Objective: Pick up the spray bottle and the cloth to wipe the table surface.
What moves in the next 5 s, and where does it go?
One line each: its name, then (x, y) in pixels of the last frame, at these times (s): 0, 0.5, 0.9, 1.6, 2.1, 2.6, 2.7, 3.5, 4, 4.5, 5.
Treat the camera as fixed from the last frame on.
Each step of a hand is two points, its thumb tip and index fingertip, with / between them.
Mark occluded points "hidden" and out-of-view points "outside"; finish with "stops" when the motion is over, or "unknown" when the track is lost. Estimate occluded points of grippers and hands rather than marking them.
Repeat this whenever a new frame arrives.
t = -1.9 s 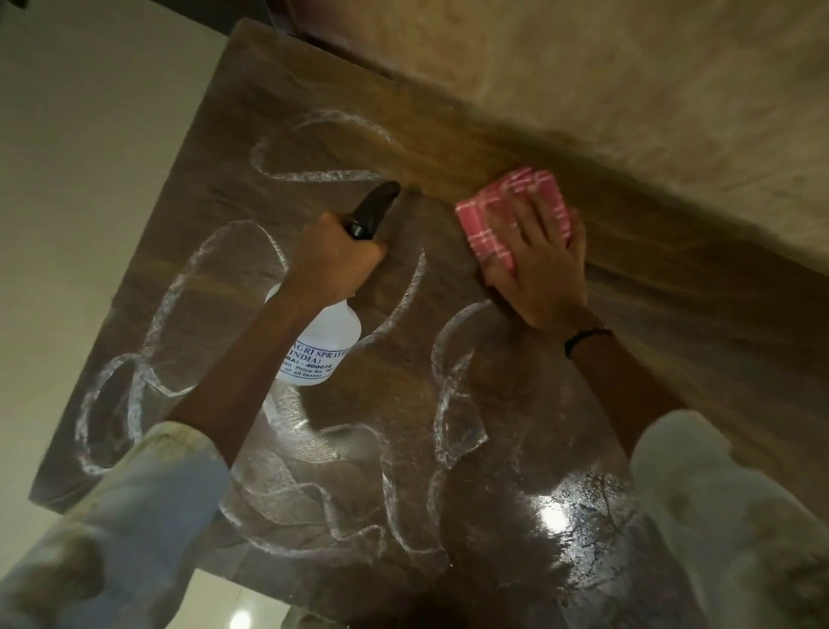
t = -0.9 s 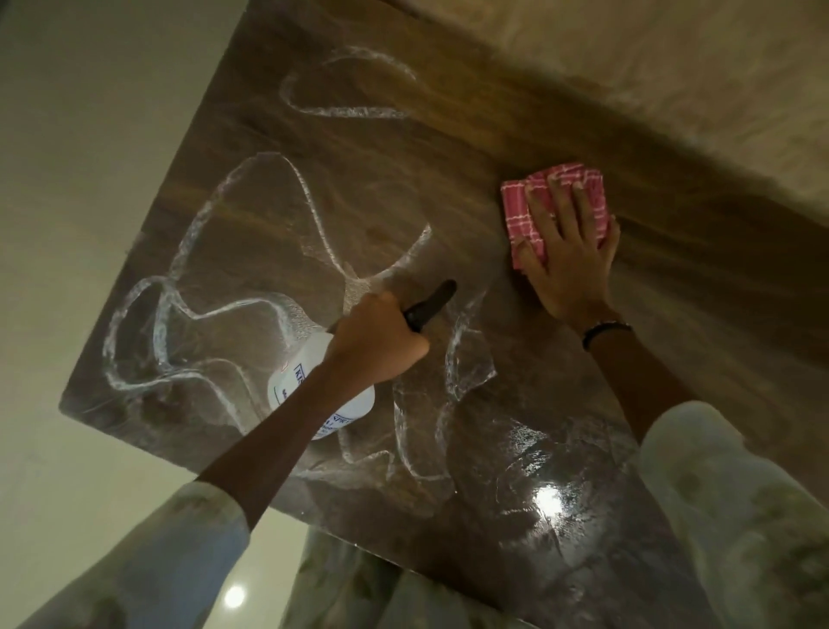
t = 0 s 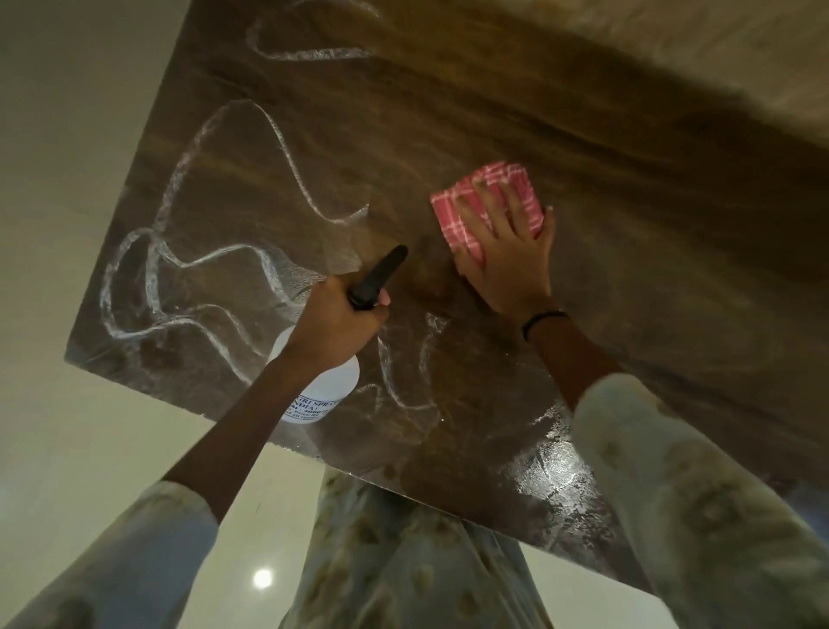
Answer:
white spray bottle with black trigger: (325, 357) (320, 403) (304, 463) (289, 487) (279, 494) (266, 517) (266, 525) (237, 533) (201, 513) (189, 466) (208, 415)
red checked cloth: (487, 211) (467, 278) (405, 304) (447, 326) (412, 400) (373, 406) (407, 425) (331, 416) (340, 377) (362, 374) (376, 342)
left hand: (380, 303)/(380, 305) (380, 351)/(384, 348) (361, 417)/(368, 413) (344, 448)/(345, 454) (332, 455)/(334, 452) (323, 476)/(325, 465) (324, 489)/(332, 463) (272, 473)/(267, 480) (242, 444)/(240, 451) (248, 418)/(259, 406) (277, 361)/(272, 363)
right hand: (458, 246)/(463, 203) (442, 321)/(440, 272) (385, 346)/(380, 304) (421, 362)/(423, 318) (402, 447)/(388, 402) (362, 451)/(347, 411) (397, 468)/(381, 426) (323, 458)/(306, 422) (331, 421)/(316, 377) (351, 421)/(339, 376) (357, 385)/(354, 338)

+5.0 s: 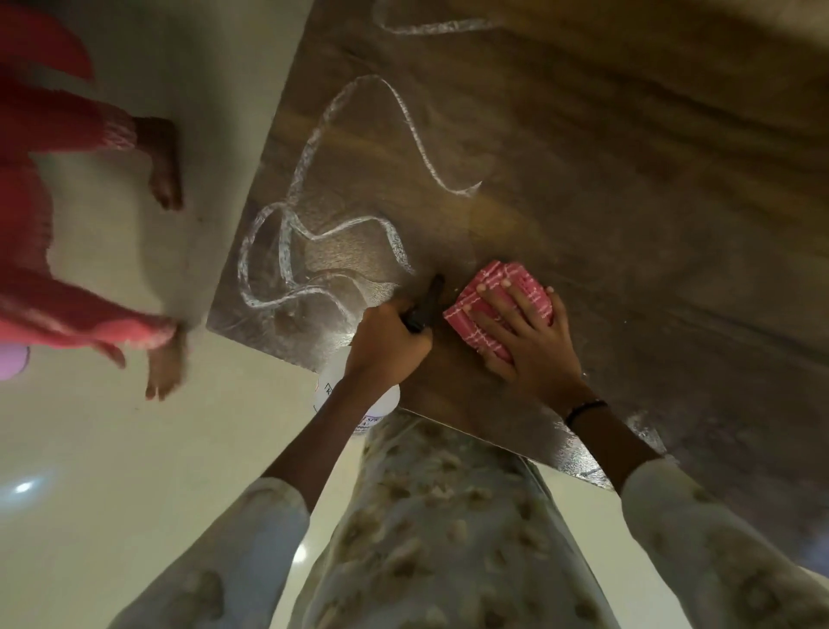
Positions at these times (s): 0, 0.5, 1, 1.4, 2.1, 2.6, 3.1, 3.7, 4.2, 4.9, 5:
white spray bottle with black trigger: (365, 372) (349, 330) (338, 296) (360, 265) (408, 218) (405, 200) (394, 178) (420, 101) (396, 97) (341, 92) (342, 89)
red checked cloth: (499, 309) (440, 254) (459, 201) (513, 227) (538, 178) (475, 130) (465, 87) (540, 56) outside outside (446, 3)
left hand: (421, 324)/(421, 325) (410, 278)/(403, 284) (391, 244)/(390, 248) (424, 217)/(420, 223) (465, 170)/(467, 172) (453, 150)/(450, 149) (441, 122)/(442, 120) (479, 37)/(483, 22) (454, 20)/(446, 17) (386, 12)/(368, 13) (392, 6)/(372, 13)
right hand: (481, 349)/(476, 305) (417, 293)/(413, 257) (428, 234)/(435, 195) (487, 264)/(492, 223) (513, 213)/(517, 175) (446, 173)/(446, 138) (437, 127)/(440, 98) (512, 97)/(515, 55) outside (430, 13)/outside (430, 54)/(421, 6)

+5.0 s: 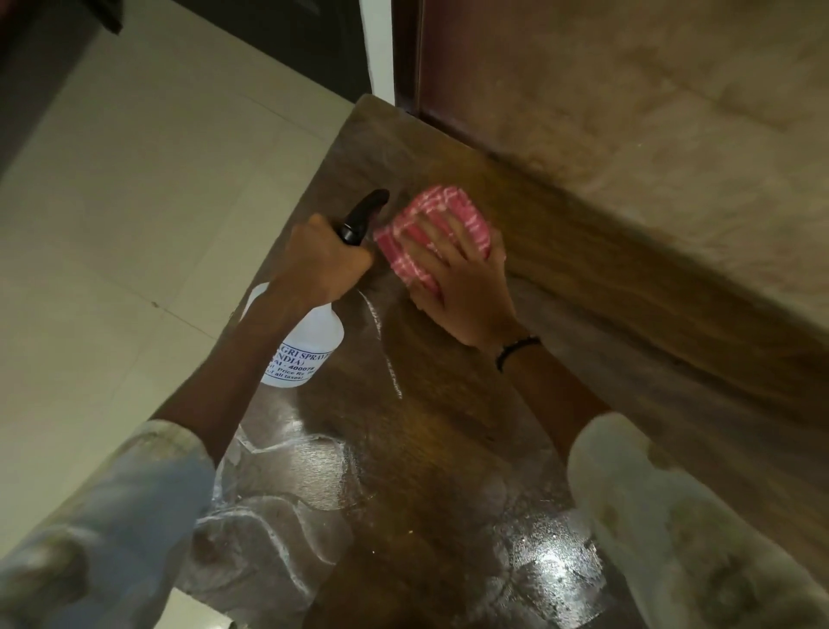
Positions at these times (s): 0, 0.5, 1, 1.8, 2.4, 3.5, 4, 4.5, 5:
white spray bottle with black trigger: (306, 318) (305, 280) (281, 280) (222, 317) (251, 415) (192, 435) (188, 456) (214, 494) (227, 569)
red checked cloth: (433, 235) (455, 202) (388, 177) (354, 138) (447, 266) (312, 281) (287, 277) (402, 334) (437, 410)
left hand: (371, 249)/(352, 239) (359, 209)/(348, 199) (340, 192)/(332, 202) (281, 242)/(276, 246) (321, 360)/(324, 352) (259, 354)/(260, 349) (255, 379)/(254, 380) (287, 425)/(278, 431) (300, 499)/(294, 515)
right hand: (410, 280)/(407, 230) (427, 238)/(431, 189) (359, 215)/(360, 170) (329, 185)/(328, 133) (415, 299)/(425, 247) (298, 326)/(288, 280) (272, 323)/(264, 278) (374, 372)/(381, 323) (403, 441)/(417, 388)

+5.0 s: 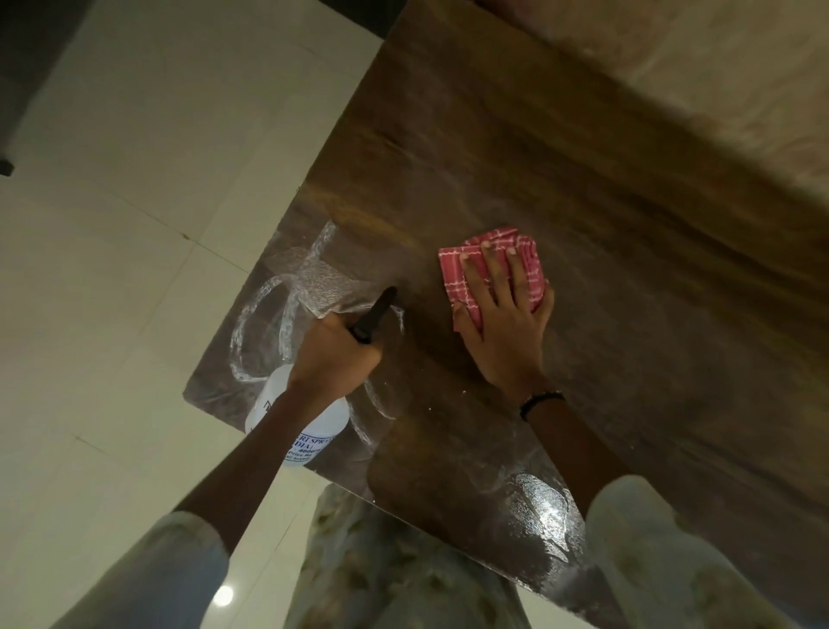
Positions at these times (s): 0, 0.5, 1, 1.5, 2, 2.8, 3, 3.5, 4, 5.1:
white spray bottle with black trigger: (310, 397) (285, 393) (257, 392) (235, 400) (218, 417) (277, 505) (282, 512) (266, 512) (246, 549) (180, 526)
red checked cloth: (491, 276) (424, 241) (401, 242) (367, 253) (278, 271) (438, 360) (435, 367) (379, 428) (324, 416) (323, 427)
left hand: (368, 348)/(368, 353) (333, 330)/(333, 318) (308, 332)/(309, 334) (285, 326)/(283, 332) (266, 345)/(260, 355) (337, 451)/(333, 461) (339, 453)/(341, 449) (317, 442)/(313, 450) (297, 479)/(290, 495) (227, 456)/(218, 472)
right hand: (459, 305)/(471, 260) (395, 271)/(404, 232) (385, 276)/(387, 232) (364, 293)/(356, 248) (277, 312)/(263, 276) (416, 386)/(422, 337) (411, 384)/(415, 338) (368, 459)/(356, 419) (309, 453)/(309, 417) (315, 466)/(303, 422)

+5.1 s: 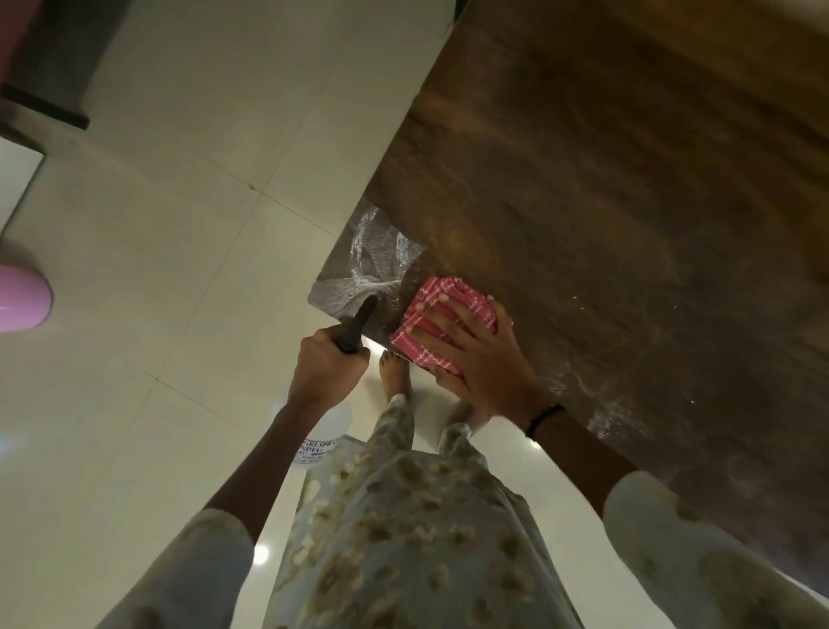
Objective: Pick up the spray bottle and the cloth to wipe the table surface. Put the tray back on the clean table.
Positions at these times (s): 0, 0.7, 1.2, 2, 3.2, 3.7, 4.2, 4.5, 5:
white spray bottle with black trigger: (320, 409) (275, 363) (254, 349) (327, 257) (355, 258) stops
red checked cloth: (444, 324) (412, 268) (340, 300) (440, 303) (443, 312) stops
left hand: (357, 349)/(356, 358) (310, 289)/(306, 302) (287, 280)/(285, 289) (346, 216)/(357, 189) (671, 375)/(698, 385) unknown
right hand: (433, 364)/(419, 324) (399, 305)/(387, 263) (336, 340)/(310, 308) (417, 349)/(410, 303) (772, 360)/(752, 268) unknown

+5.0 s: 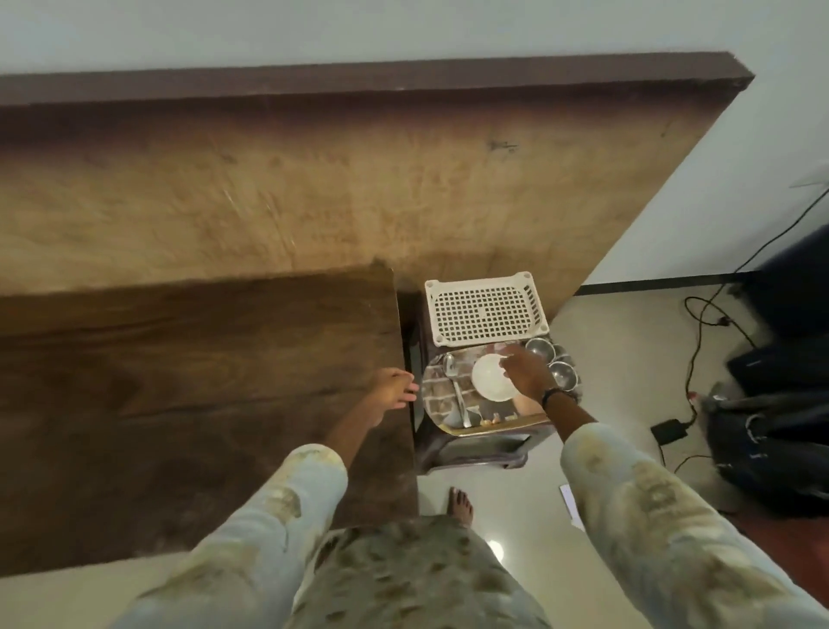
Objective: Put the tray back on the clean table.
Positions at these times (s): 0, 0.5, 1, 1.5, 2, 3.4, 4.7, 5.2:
patterned tray with bowl, cups and spoon: (497, 385) (497, 385) (499, 385) (479, 381) (326, 391) (21, 413) (133, 414) (135, 416)
left hand: (411, 376)/(414, 380) (435, 395)/(434, 398) (428, 410)/(424, 410) (403, 401)/(398, 399) (233, 416)/(232, 414) outside unknown
right hand: (506, 363)/(502, 360) (577, 355)/(578, 359) (570, 369)/(566, 365) (559, 370)/(550, 363) (415, 373)/(418, 366) (138, 384)/(149, 374) (209, 400)/(201, 398) (206, 408)/(203, 403)

